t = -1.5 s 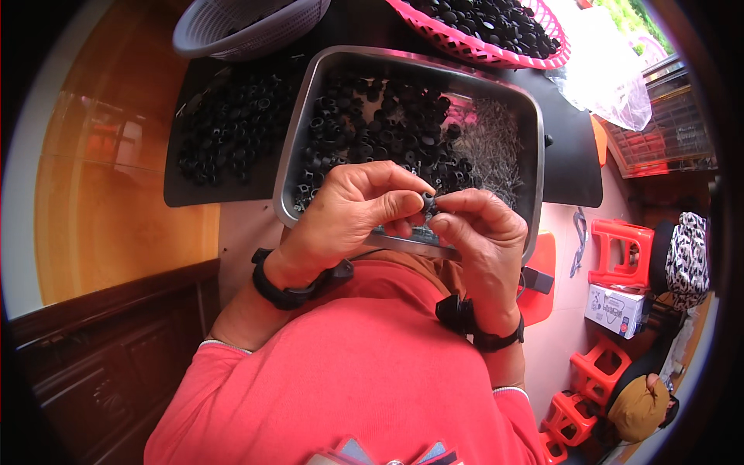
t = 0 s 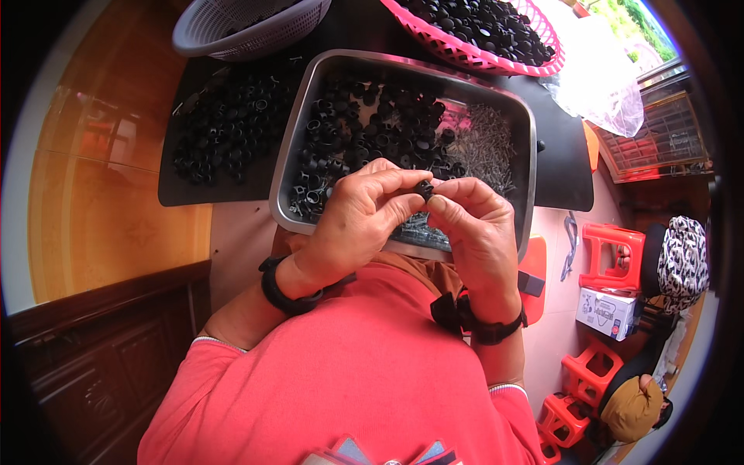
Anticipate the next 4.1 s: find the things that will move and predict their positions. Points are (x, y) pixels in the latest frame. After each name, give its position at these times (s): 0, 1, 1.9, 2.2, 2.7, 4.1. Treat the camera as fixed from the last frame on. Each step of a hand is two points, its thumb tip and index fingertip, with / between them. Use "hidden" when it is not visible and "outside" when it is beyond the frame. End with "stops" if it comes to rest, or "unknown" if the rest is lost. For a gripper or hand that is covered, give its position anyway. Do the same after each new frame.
small black plastic cap: (424, 189) (426, 192) (480, 92) hidden hidden hidden
left hand: (417, 200)/(430, 179) (427, 212)/(432, 183) (472, 86)/(478, 96) (520, 16)/(516, 33) (386, 206)/(386, 193) (393, 179)/(397, 164)
right hand: (438, 200)/(435, 189) (435, 195)/(441, 171) (433, 218)/(440, 205) (444, 209)/(442, 208) (462, 188)/(461, 187) (429, 187)/(430, 169)

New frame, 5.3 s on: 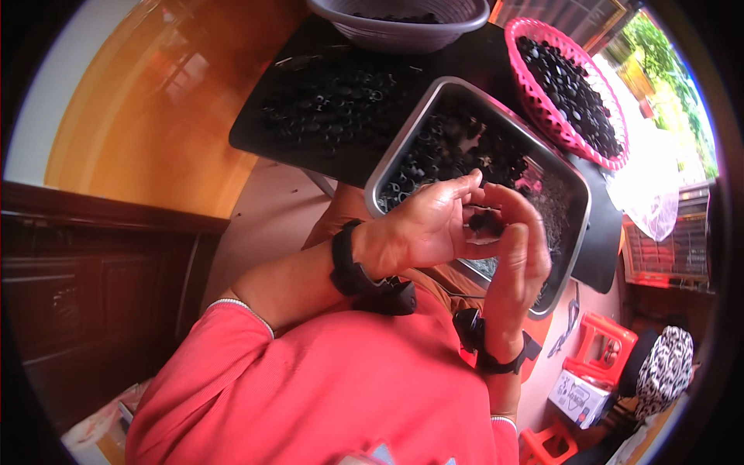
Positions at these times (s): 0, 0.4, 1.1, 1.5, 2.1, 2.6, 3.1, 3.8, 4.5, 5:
small handful of black plastic caps: hidden hidden hidden hidden hidden hidden (514, 174) (421, 191) (402, 197) (404, 199)
left hand: (477, 175)/(500, 197) (286, 115)/(295, 111) (224, 107)/(236, 93) (216, 110)/(215, 97) unknown
right hand: (520, 223)/(503, 195) (527, 225)/(518, 200) (505, 234)/(510, 219) (468, 230)/(481, 198) (485, 216)/(487, 196) (503, 208)/(507, 184) (512, 185)/(516, 168) (452, 177)/(457, 153) (444, 151)/(445, 140) (467, 170)/(467, 162)

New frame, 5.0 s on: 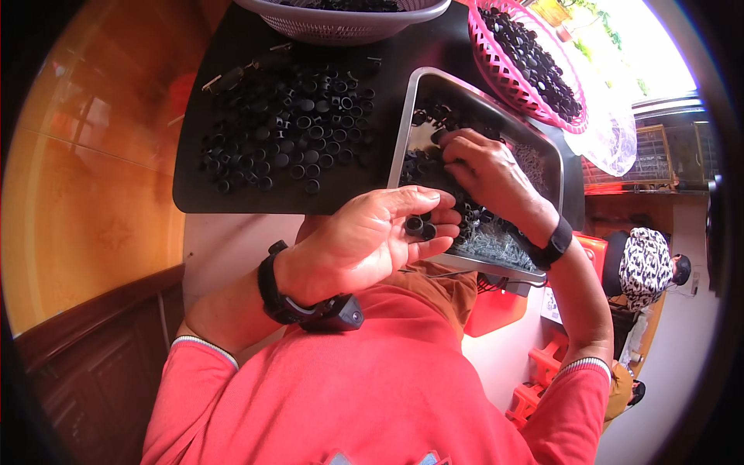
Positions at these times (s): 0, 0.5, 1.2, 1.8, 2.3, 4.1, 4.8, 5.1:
small handful of black plastic caps: (420, 228) (433, 209) (429, 208) (440, 213) (384, 224) (188, 154) hidden hidden
left hand: (428, 193)/(451, 202) (421, 163)/(459, 185) (418, 162)/(453, 185) (430, 160)/(466, 179) (381, 174)/(411, 181) (195, 125)/(164, 117) (206, 139)/(164, 124) (202, 161)/(161, 138)
right hand: (456, 169)/(454, 160) (471, 176)/(473, 165) (493, 167)/(486, 167) (502, 185)/(469, 191) (543, 195)/(520, 198) (498, 238)/(503, 218) (451, 218)/(458, 173) (457, 200)/(462, 185)

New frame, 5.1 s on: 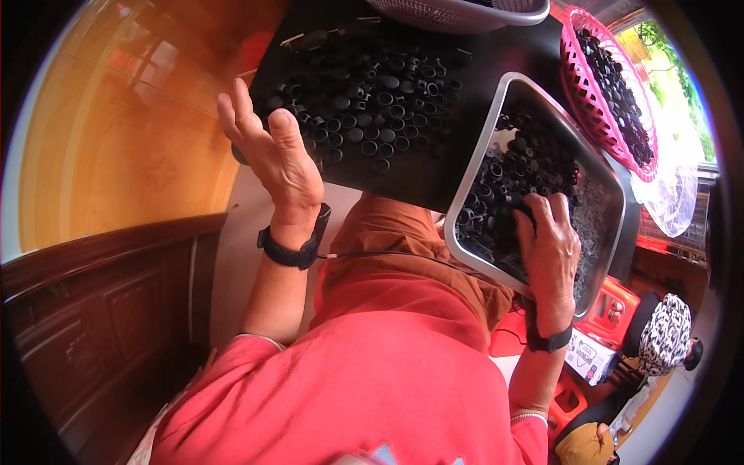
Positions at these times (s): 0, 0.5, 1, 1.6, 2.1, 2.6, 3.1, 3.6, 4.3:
handful of black plastic caps: (525, 221) (566, 235) (586, 242) (584, 234) (563, 226) (558, 219) (531, 211) stops
left hand: (278, 112)/(235, 82) (312, 157)/(276, 139) (338, 169)/(325, 144) (368, 135)/(313, 90) (352, 110)/(293, 69) (507, 160)/(532, 178) (512, 155)/(547, 173) (519, 158)/(559, 185) (525, 167)/(555, 193)
right hand: (522, 215)/(531, 202) (585, 206)/(577, 203) (604, 215)/(591, 210) (601, 214)/(594, 201) (598, 216)/(576, 181) (603, 214)/(573, 169) (623, 234)/(593, 163) (608, 235)/(599, 188) (534, 235)/(545, 225)

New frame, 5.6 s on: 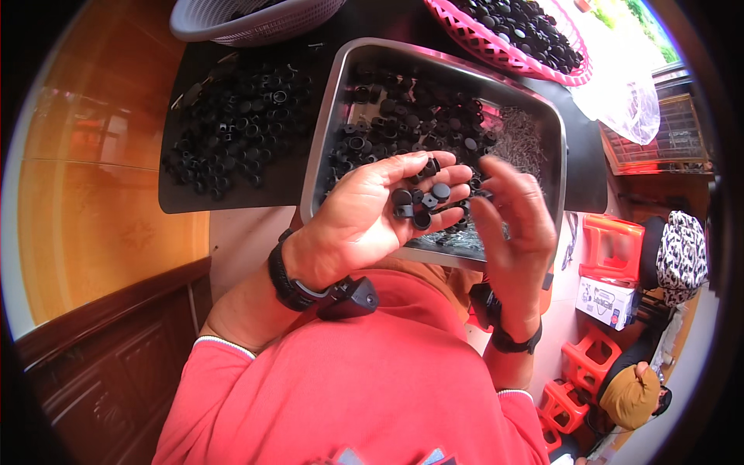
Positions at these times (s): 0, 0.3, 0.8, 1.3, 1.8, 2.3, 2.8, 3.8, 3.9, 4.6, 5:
handful of black plastic caps: (420, 196) (427, 195) (444, 182) (442, 193) (447, 197) (443, 214) (446, 224) hidden hidden hidden hidden
small black plastic cap: hidden hidden hidden hidden (497, 174) (447, 183) (464, 184) (511, 194) (510, 195) (506, 193) (460, 205)
left hand: (417, 154)/(450, 159) (424, 153)/(460, 160) (434, 139)/(471, 146) (443, 149)/(479, 152) (446, 160)/(474, 159) (452, 189)/(473, 174) (467, 204)/(485, 185) (217, 104)/(216, 90) (220, 103)/(218, 89) (252, 93)/(222, 74) (463, 221)/(467, 196)
right hand: (478, 203)/(489, 165) (453, 219)/(449, 200) (454, 222)/(464, 201) (453, 204)/(460, 193) (505, 183)/(510, 175) (471, 197)/(461, 175) (476, 202)/(474, 181) (509, 211)/(513, 195) (509, 212)/(513, 195) (507, 214)/(511, 192) (466, 225)/(475, 203)

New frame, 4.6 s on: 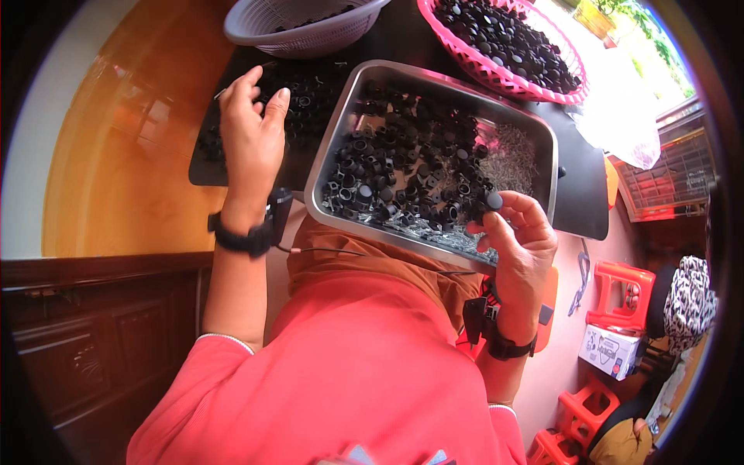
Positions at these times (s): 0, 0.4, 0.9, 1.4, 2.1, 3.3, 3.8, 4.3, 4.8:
small black plastic cap: (493, 201) (445, 204) (433, 206) (503, 231) hidden hidden hidden hidden hidden
small black plastic cap: hidden hidden hidden hidden hidden hidden (488, 203) (470, 211) (454, 211)
left hand: (282, 91)/(261, 73) (440, 211)/(447, 191) (423, 194)/(429, 195) (420, 225)/(422, 213) (428, 206)/(430, 199) (427, 202)/(424, 197) (415, 208)/(413, 200) (454, 194)/(456, 185) (445, 206)/(441, 200)
right hand: (488, 215)/(494, 196) (447, 220)/(453, 197) (434, 216)/(441, 202) (459, 280)/(474, 256) (484, 223)/(488, 208) (465, 222)/(469, 208) (500, 202)/(492, 196) (489, 214)/(473, 200) (475, 214)/(459, 200)

